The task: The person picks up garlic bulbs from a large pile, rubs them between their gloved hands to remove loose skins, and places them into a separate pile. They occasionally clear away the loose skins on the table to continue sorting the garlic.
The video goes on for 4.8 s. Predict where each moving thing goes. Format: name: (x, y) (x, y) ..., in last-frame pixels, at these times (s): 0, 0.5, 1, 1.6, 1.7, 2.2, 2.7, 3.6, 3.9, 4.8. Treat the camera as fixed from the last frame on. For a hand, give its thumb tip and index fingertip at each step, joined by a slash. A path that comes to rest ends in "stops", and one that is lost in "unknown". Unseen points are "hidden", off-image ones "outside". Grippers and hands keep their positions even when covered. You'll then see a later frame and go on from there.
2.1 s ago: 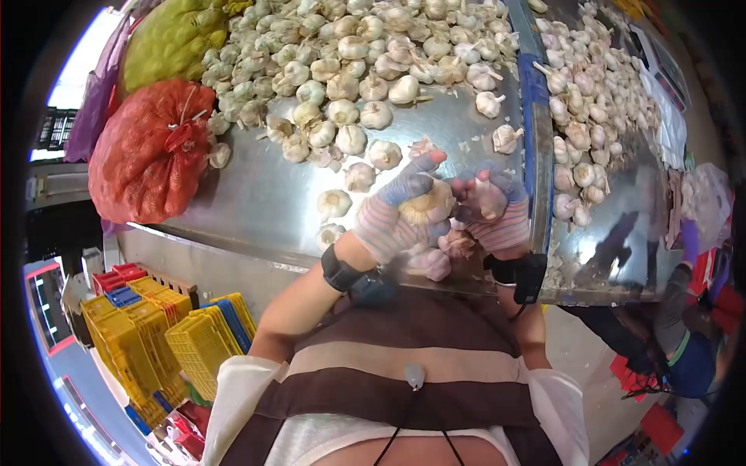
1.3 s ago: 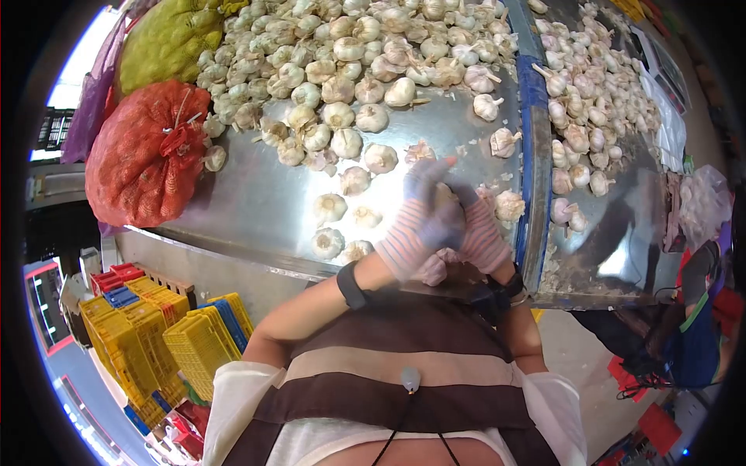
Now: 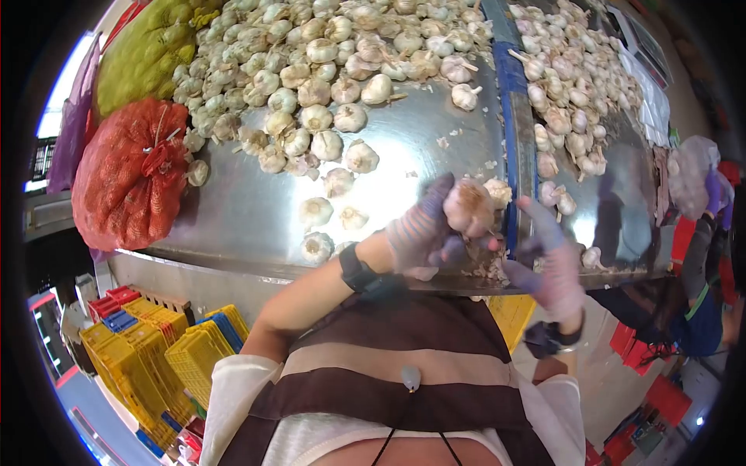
pinkish garlic bulb: (466, 193) (466, 193) (433, 200) (395, 206) (394, 200) (455, 187) hidden hidden hidden hidden
cream garlic bulb: (497, 193) (497, 193) (497, 177) (523, 240) hidden hidden hidden hidden hidden hidden
papery garlic bulb: hidden hidden (421, 177) (421, 177) (421, 177) (421, 177) (418, 180) (446, 202) (448, 215) hidden
white garlic bulb: (338, 182) (338, 182) (338, 182) (338, 182) (338, 182) (338, 182) (357, 182) (374, 202) (375, 204) (412, 210)
left hand: (445, 168)/(487, 213) (443, 228)/(446, 212) (437, 191)/(445, 190) (378, 160)/(395, 180) (377, 158)/(396, 174) (426, 214)/(429, 179) (366, 194)/(355, 170) (345, 171)/(394, 175) (349, 164)/(378, 177) (398, 189)/(402, 176)
right hand: (505, 268)/(523, 206) (511, 283)/(513, 246) (491, 166)/(484, 158) (514, 241)/(504, 230) (525, 296)/(518, 271) (468, 174)/(454, 164) (430, 189)/(419, 156) (463, 189)/(443, 179) (470, 185)/(450, 182) (401, 240)/(417, 183)

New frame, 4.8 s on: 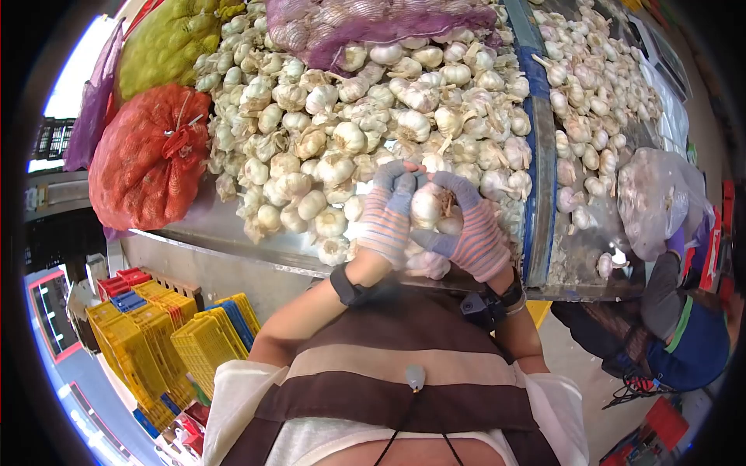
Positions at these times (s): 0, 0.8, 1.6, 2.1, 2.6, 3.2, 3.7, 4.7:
white garlic bulb: hidden (442, 168) (412, 193) (439, 220) (586, 181) hidden hidden hidden
papery garlic bulb: hidden (476, 129) (554, 248) hidden hidden hidden hidden hidden
white garlic bulb: hidden hidden hidden hidden hidden hidden (467, 188) (443, 197)
pinkish garlic bulb: hidden hidden (520, 186) (520, 186) (520, 186) (517, 192) (513, 199) hidden
left hand: (416, 184)/(421, 172) (444, 180)/(443, 150) (395, 161)/(414, 163) (435, 197)/(451, 194) (463, 195)/(466, 181) (473, 187)/(471, 171) (447, 177)/(468, 156) (441, 187)/(453, 173)
right hand: (417, 235)/(436, 180) (474, 139)/(485, 118) (552, 251)/(564, 229) (425, 227)/(435, 195) (575, 172)/(587, 169) (511, 194)/(519, 181) (535, 196)/(498, 174) (468, 193)/(469, 185)

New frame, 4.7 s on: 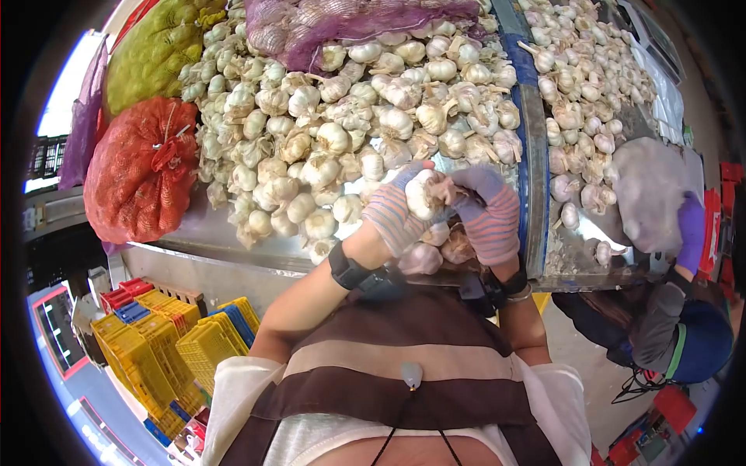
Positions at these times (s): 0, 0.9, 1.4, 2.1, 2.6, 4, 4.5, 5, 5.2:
cream garlic bulb: hidden hidden hidden (401, 192) (405, 200) hidden hidden (373, 184) (393, 187)
flaky garlic bulb: hidden (482, 181) (485, 181) (456, 195) (463, 201) (410, 182) (400, 173) (519, 260) hidden
left hand: (424, 184)/(436, 169) (451, 172)/(459, 150) (455, 161)/(461, 138) (392, 155)/(405, 149) (397, 165)/(411, 157) (404, 211)/(403, 145) (396, 213)/(392, 137) (359, 158)/(384, 149) (394, 184)/(408, 164)
right hand: (452, 189)/(453, 181) (568, 152)/(584, 141) (478, 190)/(490, 172) (466, 219)/(464, 167) (477, 207)/(465, 169) (414, 236)/(431, 161) (406, 220)/(427, 160) (519, 283)/(527, 231) (503, 273)/(512, 225)

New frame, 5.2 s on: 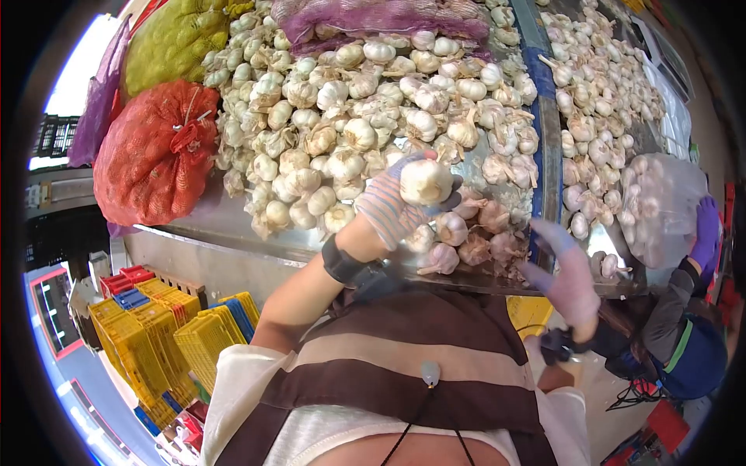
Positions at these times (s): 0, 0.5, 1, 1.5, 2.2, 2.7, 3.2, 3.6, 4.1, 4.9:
cream garlic bulb: (425, 182) (435, 189) (456, 222) hidden hidden hidden hidden hidden hidden hidden
cream garlic bulb: (497, 168) (497, 168) (497, 168) (485, 170) (465, 175) (424, 187) (437, 188) hidden hidden hidden
pinkish white garlic bulb: (522, 171) (522, 171) (522, 171) (522, 171) (521, 163) (503, 177) (510, 202) (585, 246) (545, 238) (510, 204)
left hand: (428, 178)/(440, 161) (417, 156)/(421, 139) (460, 241)/(469, 209) (492, 192)/(496, 176) (452, 136)/(482, 151) (407, 139)/(441, 163) (425, 145)/(455, 169) (532, 264)/(533, 255) (542, 273)/(553, 211) (492, 225)/(497, 181)
right hand: (523, 272)/(532, 227) (433, 220)/(451, 157) (439, 223)/(443, 203) (589, 160)/(595, 155) (519, 175)/(514, 145) (536, 168)/(502, 148) (540, 188)/(519, 179) (612, 234)/(598, 218) (513, 259)/(522, 235) (549, 208)/(514, 160)

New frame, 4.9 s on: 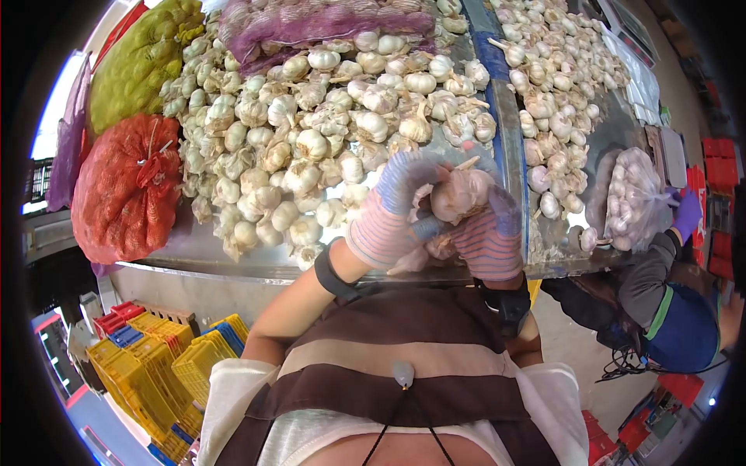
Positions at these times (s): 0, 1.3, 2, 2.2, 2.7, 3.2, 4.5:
pinkish white garlic bulb: (462, 193) (493, 190) hidden hidden hidden hidden hidden
large white garlic bulb: hidden hidden hidden (394, 183) (376, 174) (386, 188) hidden
yellowish garlic bulb: (415, 128) (415, 128) (409, 128) (435, 136) (443, 177) (505, 192) hidden
left hand: (446, 218)/(440, 173) (388, 168)/(389, 162) (387, 192)/(401, 163) (395, 200)/(390, 169) (332, 146)/(373, 145) (362, 167)/(385, 165) (420, 168)/(430, 164)
right hand: (500, 192)/(460, 148) (510, 173)/(499, 168) (398, 135)/(420, 113) (450, 123)/(427, 128) (460, 150)/(440, 150) (516, 170)/(507, 172) (494, 175)/(462, 173)

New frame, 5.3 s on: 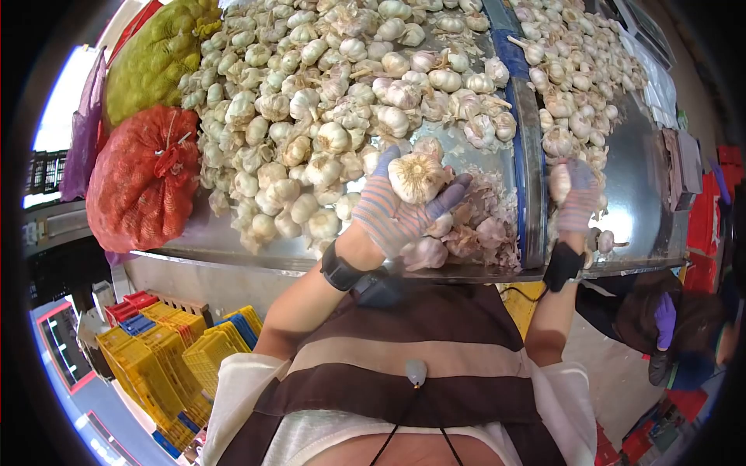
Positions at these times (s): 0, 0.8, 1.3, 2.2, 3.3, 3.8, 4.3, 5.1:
papery garlic bulb: hidden (347, 100) (484, 177) hidden hidden hidden hidden hidden
pinkish garlic bulb: hidden (490, 231) (490, 231) (510, 201) hidden hidden hidden hidden
white garlic bulb: hidden hidden hidden (450, 160) (583, 210) hidden hidden hidden
large white garlic bulb: hidden hidden hidden hidden hidden (431, 194) (409, 192) (420, 199)
pinkish garlic bulb: hidden (461, 241) (461, 241) (461, 241) hidden (456, 237) (471, 199) (476, 213)
left hand: (400, 141)/(429, 154) (353, 123)/(348, 101) (469, 206)/(469, 166) (452, 143)/(467, 145) (468, 261)/(483, 241) (434, 215)/(434, 183) (389, 152)/(423, 157) (437, 208)/(436, 184)
right hand: (571, 175)/(568, 166) (506, 264)/(510, 235) (612, 267)/(618, 241) (526, 185)/(504, 181) (580, 195)/(577, 190) (453, 255)/(440, 226) (499, 190)/(459, 181) (483, 188)/(467, 187)

